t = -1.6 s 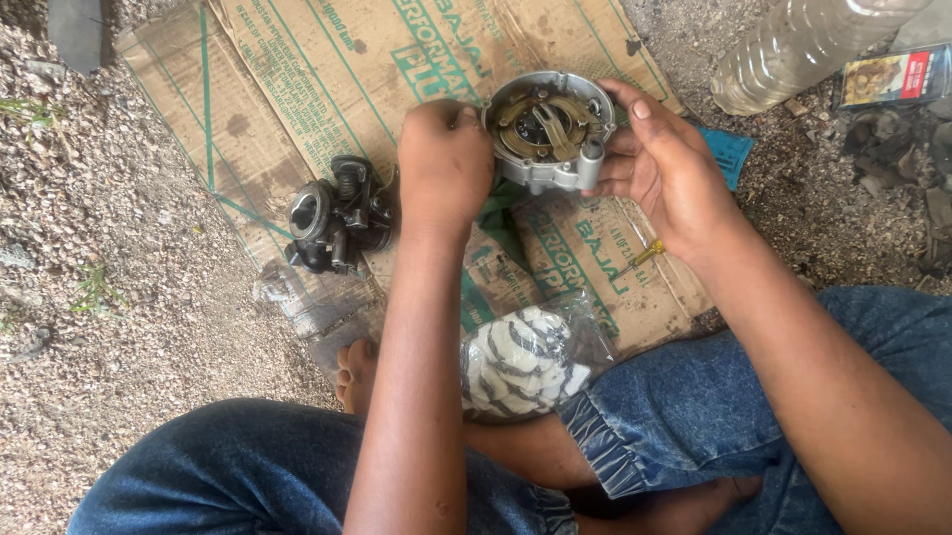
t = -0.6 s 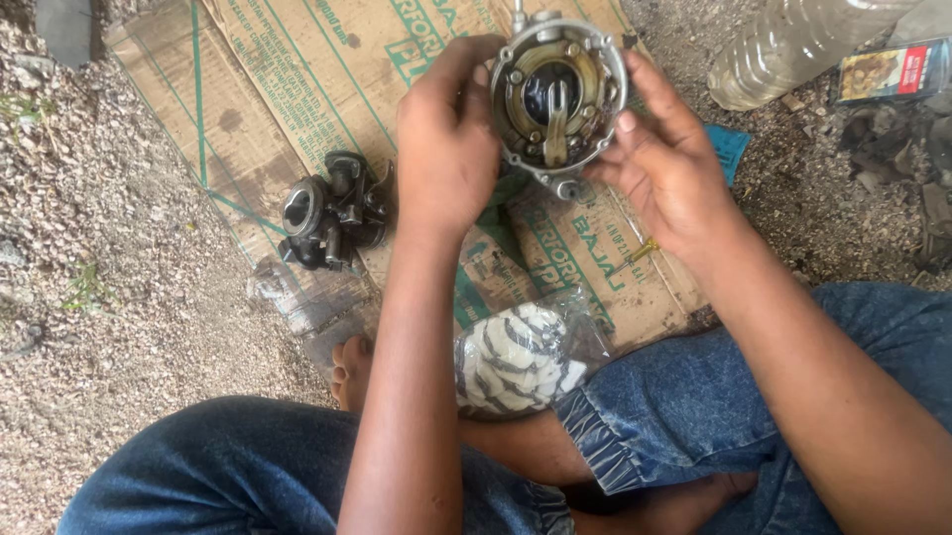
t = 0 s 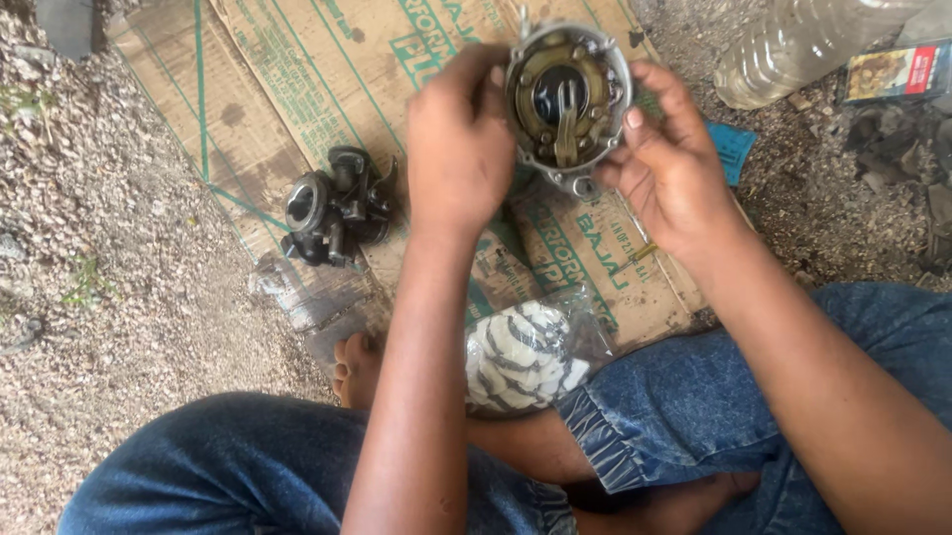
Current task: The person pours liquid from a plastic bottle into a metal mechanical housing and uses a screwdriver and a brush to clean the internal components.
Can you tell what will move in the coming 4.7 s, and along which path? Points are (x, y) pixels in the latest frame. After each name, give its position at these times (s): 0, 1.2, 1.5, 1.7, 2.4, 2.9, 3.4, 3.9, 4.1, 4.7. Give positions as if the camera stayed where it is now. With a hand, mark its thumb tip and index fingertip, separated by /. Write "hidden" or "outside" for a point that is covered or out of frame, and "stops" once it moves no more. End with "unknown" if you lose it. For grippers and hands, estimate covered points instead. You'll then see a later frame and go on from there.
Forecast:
round silver metal housing with brass internals: (565, 100) (559, 106) (575, 108) (585, 113) (598, 129) (598, 109) (599, 112) (602, 96) (603, 104) (608, 99)
left hand: (491, 77)/(504, 65) (480, 82)/(492, 63) (498, 92)/(515, 77) (516, 82)/(531, 95) (409, 58)/(400, 51) (410, 66)/(410, 50) (407, 65)/(411, 49) (406, 69)/(413, 53) stops
right hand: (632, 112)/(627, 76) (617, 118)/(621, 76) (641, 92)/(622, 54) (639, 92)/(623, 61) (655, 82)/(630, 65) (661, 87)/(638, 58) (659, 90)/(646, 64) (658, 98)/(650, 66) (660, 85)/(652, 54) (663, 76)/(645, 48)

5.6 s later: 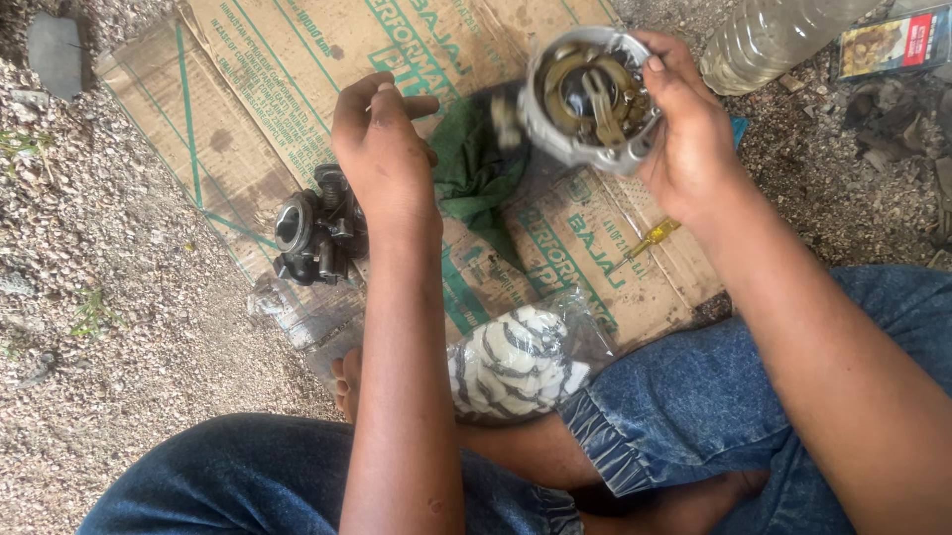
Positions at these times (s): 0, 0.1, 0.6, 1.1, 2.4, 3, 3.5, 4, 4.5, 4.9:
round silver metal housing with brass internals: (592, 97) (588, 108) (600, 66) (599, 81) (597, 69) (610, 87) (601, 89) (602, 79) (616, 62) (583, 93)
left hand: (384, 89)/(393, 74) (384, 89)/(393, 72) (385, 93)/(394, 74) (383, 92)/(394, 73) (433, 103)/(449, 100) (432, 100)/(448, 96) (430, 100)/(447, 98) (445, 105)/(457, 112) (473, 127)/(470, 136) (473, 131)/(471, 135)
right hand: (651, 65)/(629, 43) (643, 63)/(621, 44) (663, 59)/(660, 18) (670, 53)/(655, 29) (648, 79)/(667, 15) (672, 59)/(651, 31) (668, 65)/(659, 31) (673, 65)/(654, 24) (684, 56)/(680, 31) (653, 76)/(633, 65)

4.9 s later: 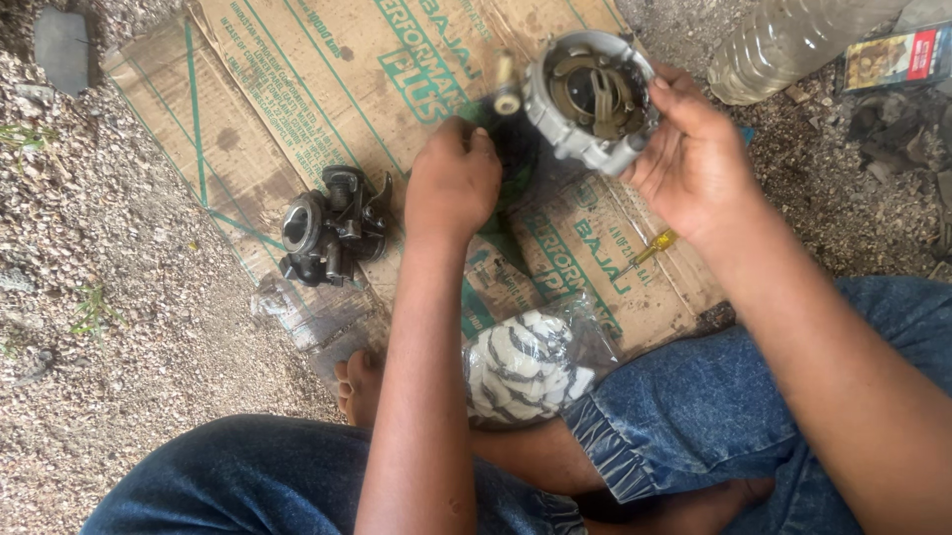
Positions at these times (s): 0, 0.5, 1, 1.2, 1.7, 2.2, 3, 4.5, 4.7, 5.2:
round silver metal housing with brass internals: (589, 98) (602, 66) (628, 82) (623, 87) (639, 73) (620, 100) (630, 73) (649, 87) (648, 110) (630, 87)
left hand: (479, 134)/(476, 139) (473, 152)/(473, 143) stops
right hand: (659, 83)/(640, 71) (647, 90)/(682, 17) (693, 61)/(675, 41) (696, 58)/(679, 25) (709, 58)/(689, 38) (679, 70)/(677, 45) (705, 61)/(702, 21) (735, 42)/(670, 35) (726, 36)/(686, 50) (703, 54)/(689, 52)

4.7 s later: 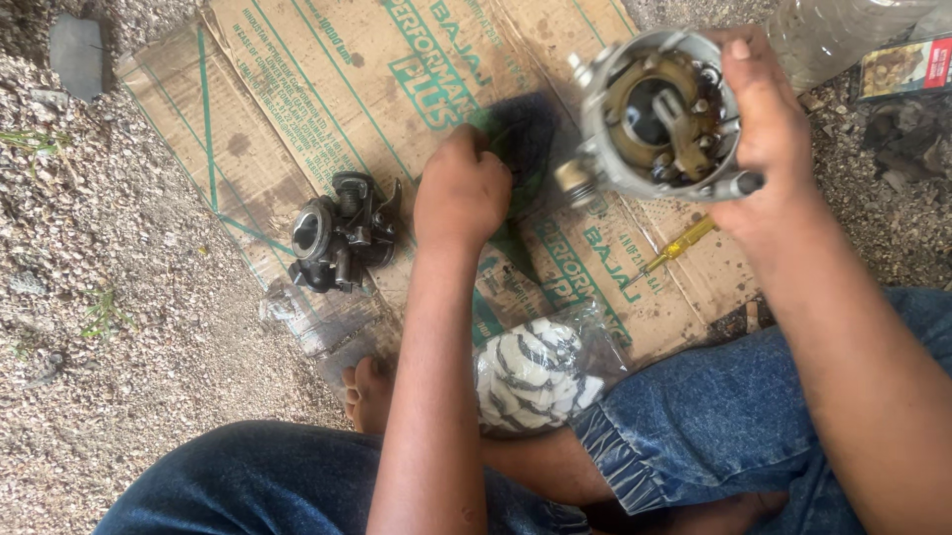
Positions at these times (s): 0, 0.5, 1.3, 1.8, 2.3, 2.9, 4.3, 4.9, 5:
round silver metal housing with brass internals: (662, 114) (643, 91) (674, 78) (644, 91) (658, 107) (669, 67) (623, 96) (655, 84) (656, 77)
right hand: (745, 39)/(703, 53) (720, 58)/(705, 55) (744, 52)/(699, 61) (739, 44)/(717, 43) (730, 66)/(697, 70) (755, 48)/(747, 32) (705, 72)/(688, 68) (731, 66)/(691, 55) (725, 63)/(688, 53)

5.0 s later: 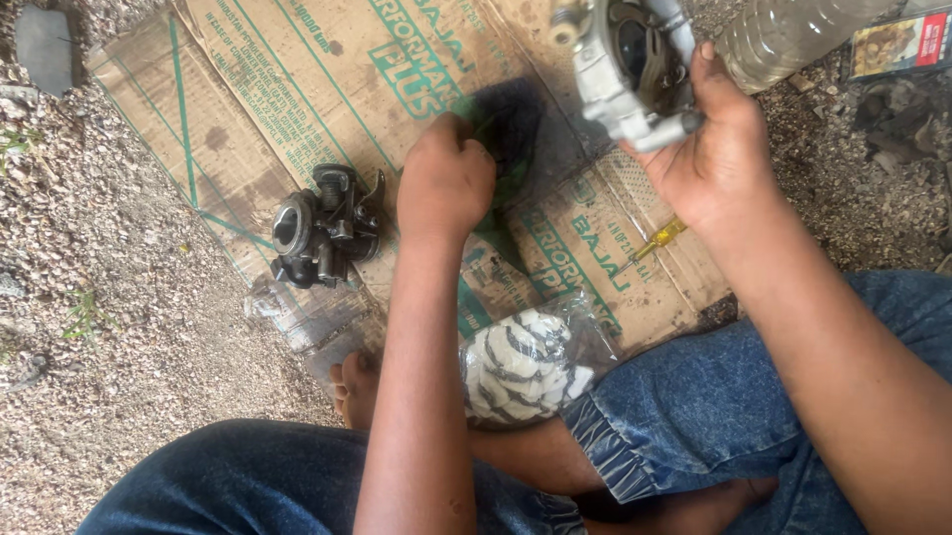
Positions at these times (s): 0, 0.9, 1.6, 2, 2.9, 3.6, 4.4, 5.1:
round silver metal housing with brass internals: (638, 62) (643, 72) (643, 75) (603, 105) (627, 80) (621, 95) (622, 89) (613, 130)
right hand: (708, 46)/(670, 36) (723, 42)/(689, 42) (719, 38)/(685, 44) (678, 50)/(662, 45) (709, 39)/(688, 28) (697, 50)/(678, 36) (701, 47)/(685, 38) (678, 60)/(653, 66)

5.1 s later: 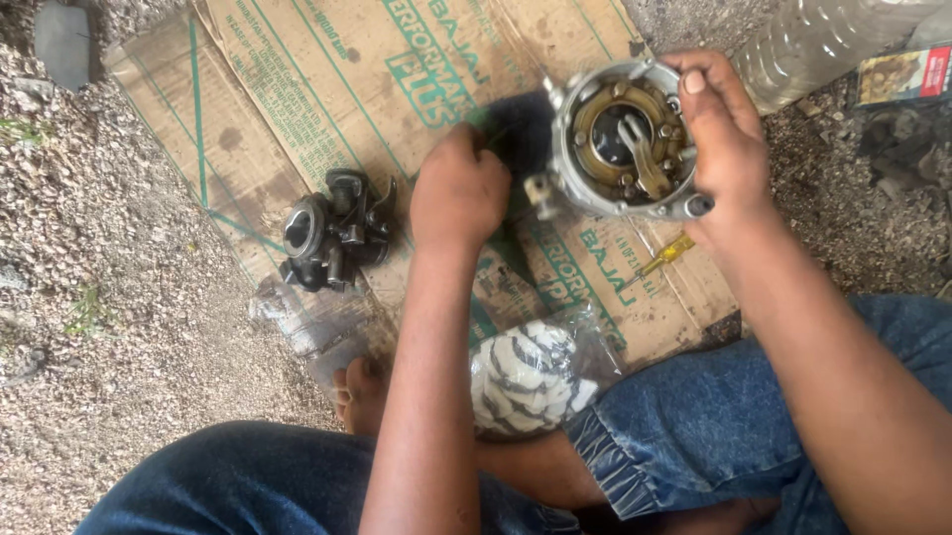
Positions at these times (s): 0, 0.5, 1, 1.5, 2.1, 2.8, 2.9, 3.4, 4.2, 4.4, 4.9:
round silver metal housing with brass internals: (626, 138) (615, 148) (612, 147) (613, 141) (650, 104) (638, 84) (633, 88) (617, 99) (630, 134) (616, 138) (632, 81)
right hand: (693, 72)/(668, 77) (673, 83)/(652, 85) (674, 78)/(650, 74) (682, 79)/(653, 81) (735, 52)/(711, 39) (705, 71)/(702, 36) (699, 73)/(696, 27) (689, 79)/(672, 32) (680, 90)/(644, 68) (670, 91)/(633, 67) (709, 61)/(692, 8)

